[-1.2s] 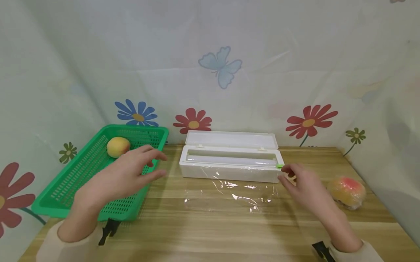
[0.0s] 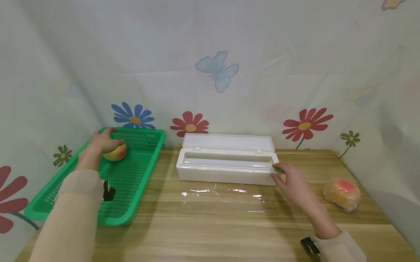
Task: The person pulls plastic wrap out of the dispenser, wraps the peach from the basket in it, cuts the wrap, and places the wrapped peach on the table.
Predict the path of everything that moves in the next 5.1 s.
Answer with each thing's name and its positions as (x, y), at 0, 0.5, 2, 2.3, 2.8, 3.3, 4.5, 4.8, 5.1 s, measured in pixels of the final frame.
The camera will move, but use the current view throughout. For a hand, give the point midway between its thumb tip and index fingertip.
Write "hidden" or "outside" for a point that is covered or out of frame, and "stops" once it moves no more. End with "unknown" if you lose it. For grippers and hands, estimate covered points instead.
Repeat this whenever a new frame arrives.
yellow-red peach: (115, 151) (116, 150) (127, 137) (140, 132) (174, 139) (204, 166) (227, 191) stops
clear plastic wrap sheet: (226, 196) (226, 196) (226, 196) (226, 196) (226, 196) (226, 196) (226, 196) (226, 196) (235, 195)
left hand: (125, 135) (127, 140) (136, 130) (149, 126) (180, 135) (209, 159) (229, 180) stops
right hand: (273, 170) (273, 170) (272, 170) (272, 170) (272, 170) (271, 170) (269, 171) (256, 191) (248, 208)

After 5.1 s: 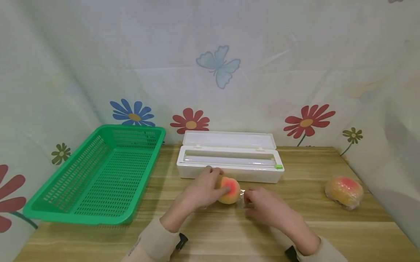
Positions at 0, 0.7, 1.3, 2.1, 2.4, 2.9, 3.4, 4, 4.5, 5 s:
yellow-red peach: (228, 191) (228, 191) (230, 193) (230, 188) (230, 187) (230, 183) (229, 179) (227, 175) (227, 172) (226, 170)
clear plastic wrap sheet: (242, 196) (241, 192) (239, 186) (239, 180) (240, 181) (239, 183) (241, 180) (237, 172) (237, 172) (228, 168)
left hand: (230, 181) (233, 190) (236, 194) (233, 188) (232, 184) (232, 179) (231, 174) (230, 169) (230, 164) (227, 160)
right hand: (250, 207) (251, 208) (251, 204) (250, 199) (252, 196) (254, 191) (240, 200) (236, 185) (236, 178) (233, 172)

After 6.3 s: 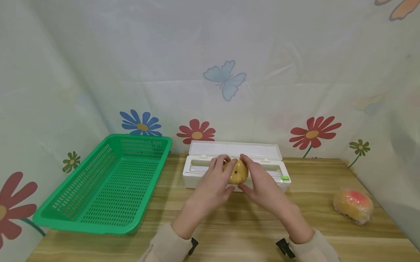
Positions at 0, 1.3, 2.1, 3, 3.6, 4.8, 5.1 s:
yellow-red peach: (236, 172) (235, 168) (234, 167) (237, 170) (237, 179) (238, 203) (241, 213)
clear plastic wrap sheet: (243, 171) (249, 171) (249, 171) (252, 173) (253, 176) (251, 189) (245, 191)
left hand: (238, 173) (240, 168) (239, 166) (242, 169) (242, 176) (246, 199) (249, 209)
right hand: (243, 170) (276, 174) (269, 173) stops

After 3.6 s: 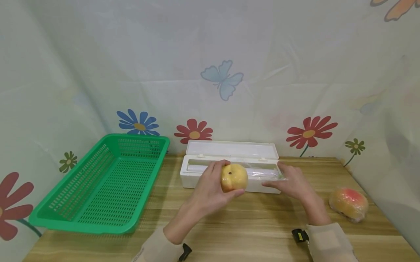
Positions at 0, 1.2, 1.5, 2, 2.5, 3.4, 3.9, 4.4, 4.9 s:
yellow-red peach: (234, 178) (235, 203) (237, 213) (239, 232) (238, 240) (234, 236) (235, 232) (234, 228) (233, 224)
clear plastic wrap sheet: (249, 176) (248, 189) (241, 191) (239, 203) (236, 204) (235, 204) (234, 200) stops
left hand: (239, 176) (243, 199) (245, 209) (248, 229) (246, 238) (242, 230) (241, 225) (242, 218) (240, 221)

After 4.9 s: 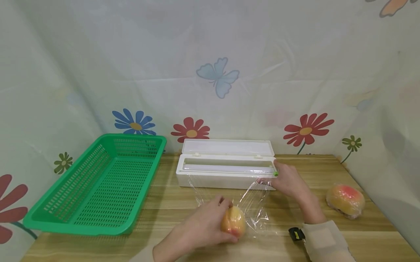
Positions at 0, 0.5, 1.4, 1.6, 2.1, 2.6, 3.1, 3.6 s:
yellow-red peach: (231, 223) (231, 218) (231, 208) (230, 205) (229, 200) stops
clear plastic wrap sheet: (233, 196) (234, 195) (241, 192) (245, 195) stops
left hand: (237, 219) (236, 215) (234, 201) (235, 198) stops

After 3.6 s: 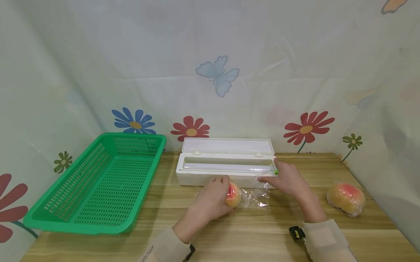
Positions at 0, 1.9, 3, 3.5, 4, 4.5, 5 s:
yellow-red peach: (228, 196) (233, 205) (235, 244) (234, 249) (233, 247) (232, 244) (232, 239)
clear plastic wrap sheet: (245, 191) (251, 192) (234, 206) (232, 207) stops
left hand: (234, 195) (238, 202) (239, 242) (242, 246) (237, 248) (237, 241) (237, 233)
right hand: (265, 170) (264, 168) (264, 168) (265, 166) (264, 168) (273, 169) (253, 206)

